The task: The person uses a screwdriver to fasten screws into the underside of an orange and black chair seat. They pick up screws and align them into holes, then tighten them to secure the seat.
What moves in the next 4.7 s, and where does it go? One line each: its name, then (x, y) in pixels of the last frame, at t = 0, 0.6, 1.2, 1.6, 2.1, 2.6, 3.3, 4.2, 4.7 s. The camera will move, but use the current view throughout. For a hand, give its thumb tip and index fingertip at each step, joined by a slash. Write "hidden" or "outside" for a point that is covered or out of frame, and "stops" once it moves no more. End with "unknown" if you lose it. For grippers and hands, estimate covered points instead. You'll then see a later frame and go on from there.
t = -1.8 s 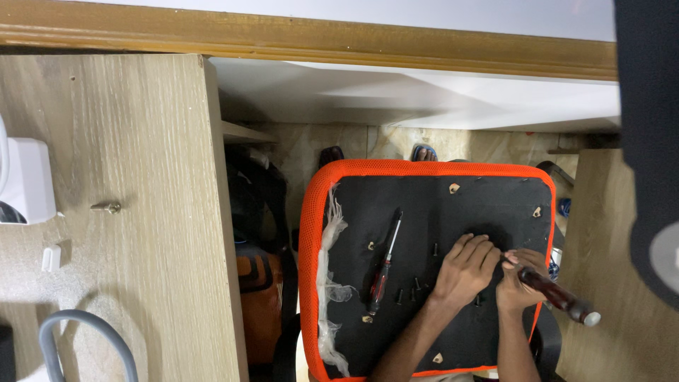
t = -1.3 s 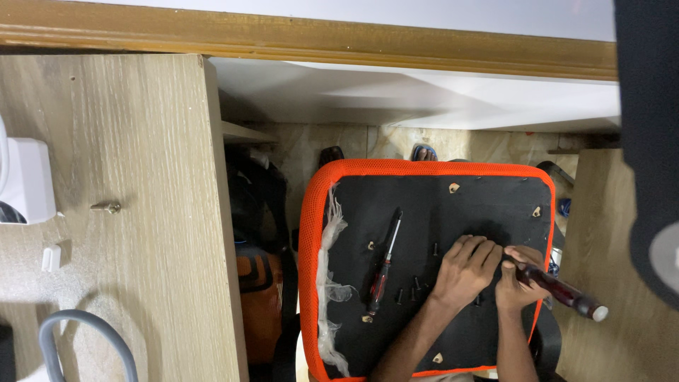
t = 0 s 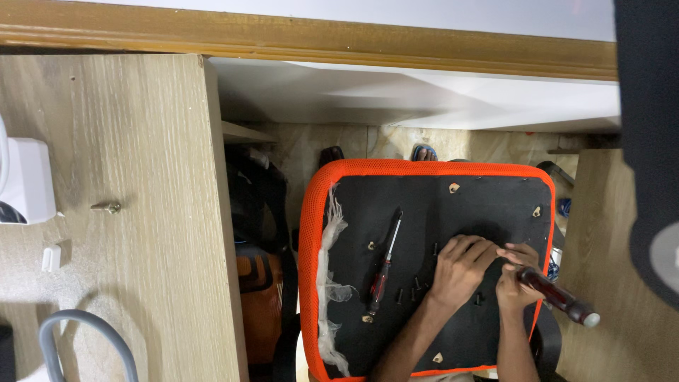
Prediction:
large screwdriver with red-black handle and silver cap: (551, 292) (547, 290) (556, 286) (543, 290) (550, 294) (557, 279) (578, 255) (525, 331) (492, 320)
small screwdriver with red-black handle: (383, 271) (383, 271) (383, 271) (383, 271) (383, 271) (378, 294) (470, 242) stops
left hand: (489, 253)/(493, 246) (478, 261)/(492, 244) (492, 254)/(494, 246) (493, 253)/(495, 248) (470, 247)/(470, 231) (398, 245)/(389, 221) (442, 214)/(433, 200) (429, 262)/(436, 240) (381, 252)/(388, 238)
right hand: (505, 254)/(508, 251) (503, 250)/(510, 255) (499, 253)/(512, 255) (503, 251)/(506, 255) (515, 256)/(516, 260) (514, 252)/(519, 254) (533, 254)/(539, 254) (487, 289)/(501, 289) (451, 283)/(459, 282)

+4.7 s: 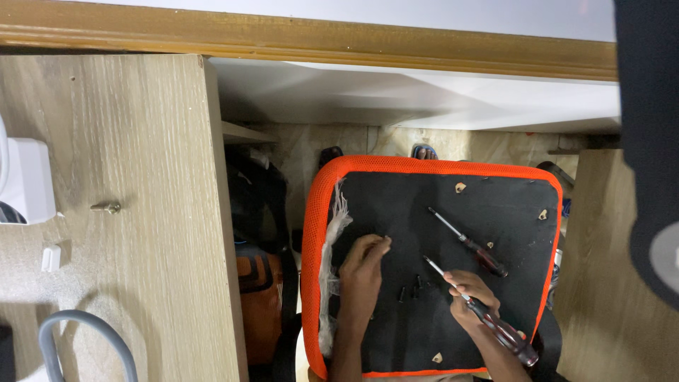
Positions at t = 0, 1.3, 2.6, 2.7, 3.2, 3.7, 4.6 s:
large screwdriver with red-black handle and silver cap: (492, 322) (477, 304) (418, 302) (416, 301) (411, 292) (407, 289) (390, 281)
left hand: (382, 253)/(389, 240) (379, 254)/(387, 237) (376, 250)/(375, 236) stops
right hand: (451, 285)/(459, 283) (432, 270)/(440, 268) (396, 278)/(397, 265) (390, 272)/(397, 265) (383, 266)/(390, 256) (380, 263)/(382, 251) (375, 261)/(377, 249)

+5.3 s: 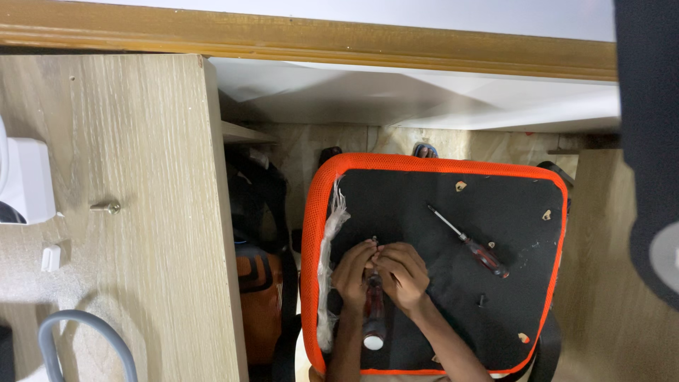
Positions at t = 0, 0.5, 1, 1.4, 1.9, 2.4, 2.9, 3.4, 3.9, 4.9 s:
large screwdriver with red-black handle and silver cap: (373, 302) (395, 295) (403, 295) (422, 288) (422, 284) (400, 295) (411, 288) (429, 285) (431, 289) (432, 293)
orange and black chair seat: (432, 266) (432, 266) (432, 266) (436, 267) (440, 267) (444, 268) stops
left hand: (377, 253)/(371, 245) (375, 251)/(379, 245) (378, 252)/(379, 244) (381, 249)/(382, 245) (383, 249)/(390, 240) (391, 249)/(391, 241) (387, 249)/(394, 240) (392, 248)/(393, 237) (390, 247)/(396, 242) (395, 244)/(399, 241)
right hand: (373, 257)/(378, 259) (376, 263)/(379, 254) (380, 268)/(384, 260) (386, 261)/(393, 255) (395, 262)/(396, 251) (391, 256)/(398, 253) (391, 261)/(398, 250) (400, 255)/(405, 254) (397, 256)/(400, 250) (401, 256)/(408, 251)

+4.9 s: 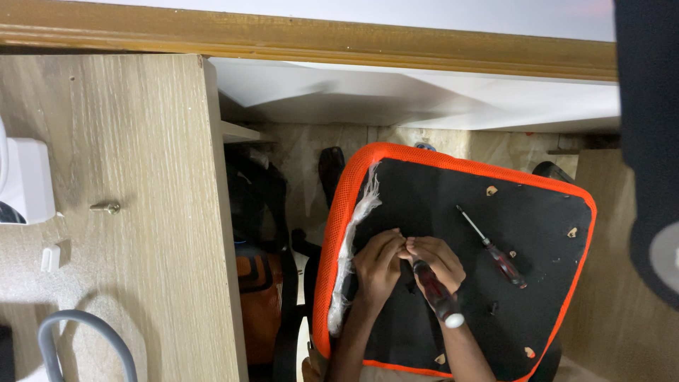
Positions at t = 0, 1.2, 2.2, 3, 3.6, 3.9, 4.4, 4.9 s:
large screwdriver with red-black handle and silver cap: (433, 289) (445, 278) (469, 274) (484, 274) (495, 268) (483, 272) (481, 268) (475, 273)
orange and black chair seat: (449, 265) (456, 265) (474, 265) stops
left hand: (396, 240)/(400, 237) (407, 242)/(415, 235) (433, 241)/(445, 226) (440, 235)/(442, 228) (438, 238)/(446, 226) (437, 237)/(446, 229) (434, 239)/(447, 227) (442, 236)/(443, 231)
right hand: (402, 252)/(409, 246) (413, 246)/(418, 245) (445, 239)/(452, 240) (444, 237)/(457, 237) (453, 236)/(462, 235) (445, 237)/(457, 237) stops

